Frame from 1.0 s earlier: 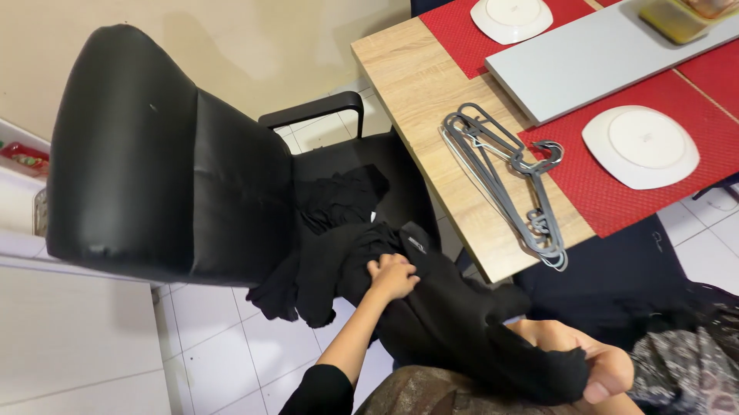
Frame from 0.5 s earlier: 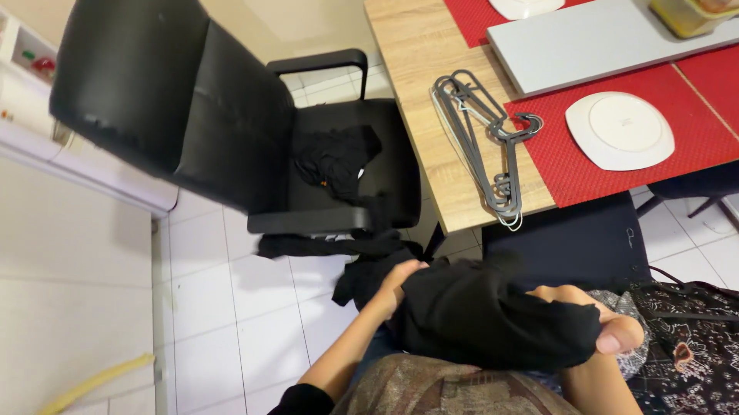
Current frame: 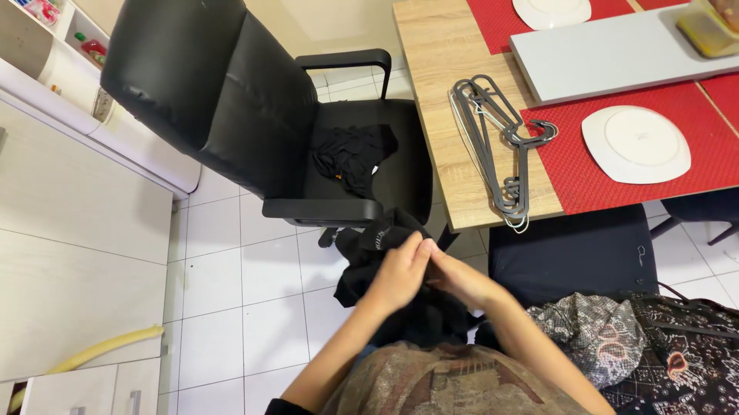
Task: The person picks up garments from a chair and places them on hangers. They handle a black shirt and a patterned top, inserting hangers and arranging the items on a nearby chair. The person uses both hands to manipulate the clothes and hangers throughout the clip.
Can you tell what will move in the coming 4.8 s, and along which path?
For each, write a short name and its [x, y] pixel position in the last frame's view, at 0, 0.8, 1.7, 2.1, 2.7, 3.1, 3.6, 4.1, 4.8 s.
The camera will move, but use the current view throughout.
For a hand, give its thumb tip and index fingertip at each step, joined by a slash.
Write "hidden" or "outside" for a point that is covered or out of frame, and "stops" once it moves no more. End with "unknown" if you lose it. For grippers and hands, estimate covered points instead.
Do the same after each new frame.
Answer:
black shirt: [404, 294] [420, 247] [372, 232] [395, 248] [392, 281] [372, 297] [377, 297] [383, 278] [384, 279]
left hand: [434, 250]/[420, 256] [394, 230]/[398, 211] [362, 135]/[361, 130] [391, 268]/[380, 241] [368, 269]/[365, 264] [359, 280]/[353, 278] [358, 271]/[345, 275] [355, 282]/[343, 285] [354, 293]/[353, 289]
right hand: [437, 245]/[419, 250] [487, 148]/[477, 154] [367, 228]/[381, 234] [446, 162]/[437, 167] [443, 245]/[459, 246] [380, 263]/[380, 256] [364, 275]/[365, 278] [361, 286]/[359, 291] [370, 291]/[370, 294]

